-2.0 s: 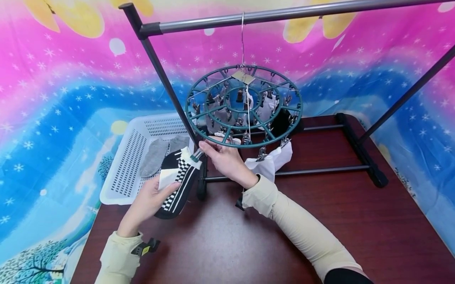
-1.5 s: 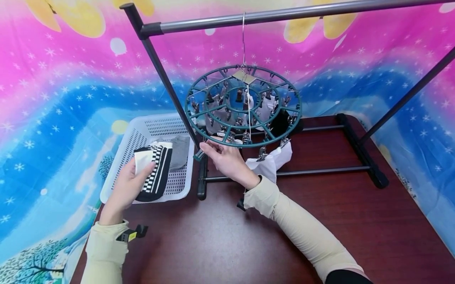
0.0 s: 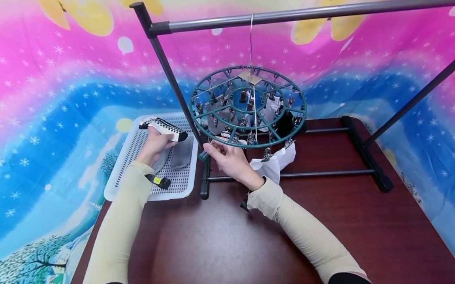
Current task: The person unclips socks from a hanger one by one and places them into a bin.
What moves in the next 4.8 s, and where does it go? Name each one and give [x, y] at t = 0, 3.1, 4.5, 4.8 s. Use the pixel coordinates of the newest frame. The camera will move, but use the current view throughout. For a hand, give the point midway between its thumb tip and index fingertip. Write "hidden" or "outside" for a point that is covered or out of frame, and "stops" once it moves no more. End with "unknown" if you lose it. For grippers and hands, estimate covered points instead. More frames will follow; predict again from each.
black and white checkered sock: [166, 130] [174, 144] stops
left hand: [168, 129] [159, 150] [162, 151] [171, 143]
right hand: [208, 150] [209, 152] [268, 119] [288, 110]

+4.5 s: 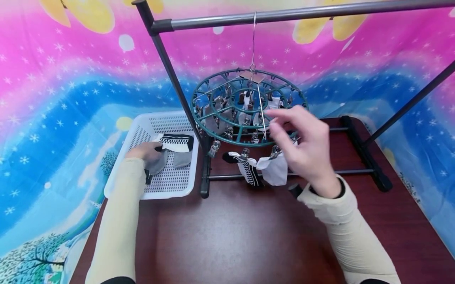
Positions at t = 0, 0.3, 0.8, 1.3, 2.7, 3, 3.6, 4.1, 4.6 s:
black and white checkered sock: [247, 170] [247, 170] [247, 170] [246, 181] [197, 185] [191, 183] [183, 181] stops
left hand: [162, 149] [172, 142] [221, 167] [243, 181] [198, 191] [192, 190] [184, 186] stops
right hand: [269, 119] [289, 110] [290, 119] [284, 127] [274, 131] [260, 149] [212, 151] [204, 152] [206, 149]

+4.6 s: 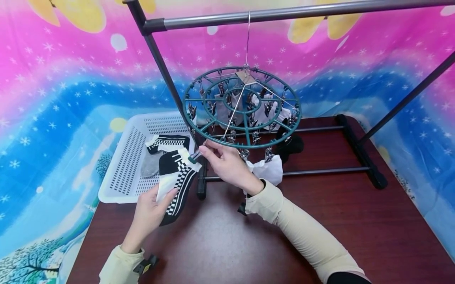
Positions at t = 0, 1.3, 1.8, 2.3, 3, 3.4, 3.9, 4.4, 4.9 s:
black and white checkered sock: [176, 183] [156, 160] [162, 158] [162, 160] [165, 160] [165, 160] [164, 160] [165, 161] [157, 163]
left hand: [177, 188] [161, 157] [167, 156] [155, 152] [157, 162] [160, 162] [159, 164] [163, 157] [198, 164]
right hand: [201, 150] [204, 151] [205, 151] [204, 152] [204, 153] [200, 158] [228, 151] [293, 115] [286, 127]

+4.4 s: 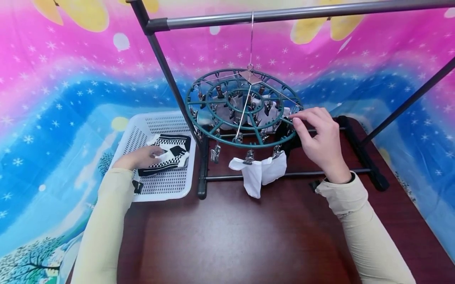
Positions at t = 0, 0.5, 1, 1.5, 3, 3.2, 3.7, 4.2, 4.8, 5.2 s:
white sock: [250, 176] [250, 176] [228, 178] [225, 168] [187, 190] [188, 190] [188, 188] stops
left hand: [165, 157] [199, 164] [226, 171] [227, 166] [182, 186] [183, 190] stops
right hand: [295, 116] [288, 127] [274, 138] [270, 139] [275, 136] [276, 136] [272, 136] [221, 176] [201, 153] [202, 154]

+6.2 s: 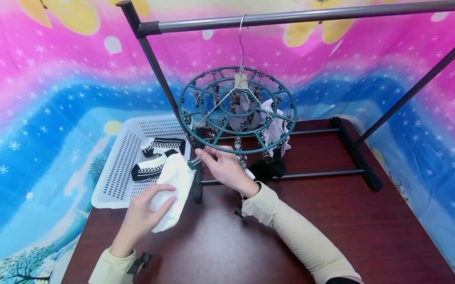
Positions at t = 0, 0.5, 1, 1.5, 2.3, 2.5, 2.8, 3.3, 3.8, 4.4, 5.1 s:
white sock: [174, 192] [150, 184] [142, 160] [151, 149] [149, 156] stops
white sock: [250, 174] [250, 174] [250, 174] [250, 174] [250, 174] [250, 174] [250, 174] [250, 174] [250, 174] [250, 174] [233, 181]
left hand: [176, 195] [156, 175] [148, 153] [155, 144] [148, 156] [148, 157] [149, 160] [152, 160] [156, 160] [172, 156] [228, 183]
right hand: [200, 157] [203, 158] [204, 157] [205, 158] [205, 159] [204, 159] [201, 159] [200, 155] [248, 137] [284, 110] [274, 119]

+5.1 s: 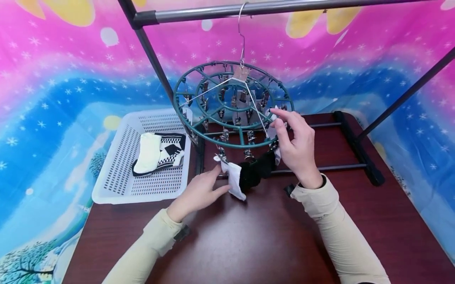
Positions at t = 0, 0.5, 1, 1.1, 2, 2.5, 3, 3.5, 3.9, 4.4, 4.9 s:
white sock: [234, 179] [222, 186] [209, 194] [207, 192] [203, 192] [202, 193] [203, 195] [203, 194] [186, 199] [163, 171] [160, 152]
left hand: [229, 179] [223, 179] [211, 187] [210, 188] [204, 189] [204, 191] [205, 191] [204, 193] [190, 187] [164, 156] [166, 136]
right hand: [277, 114] [273, 120] [273, 120] [271, 127] [214, 160] [214, 159] [210, 151] [211, 146] stops

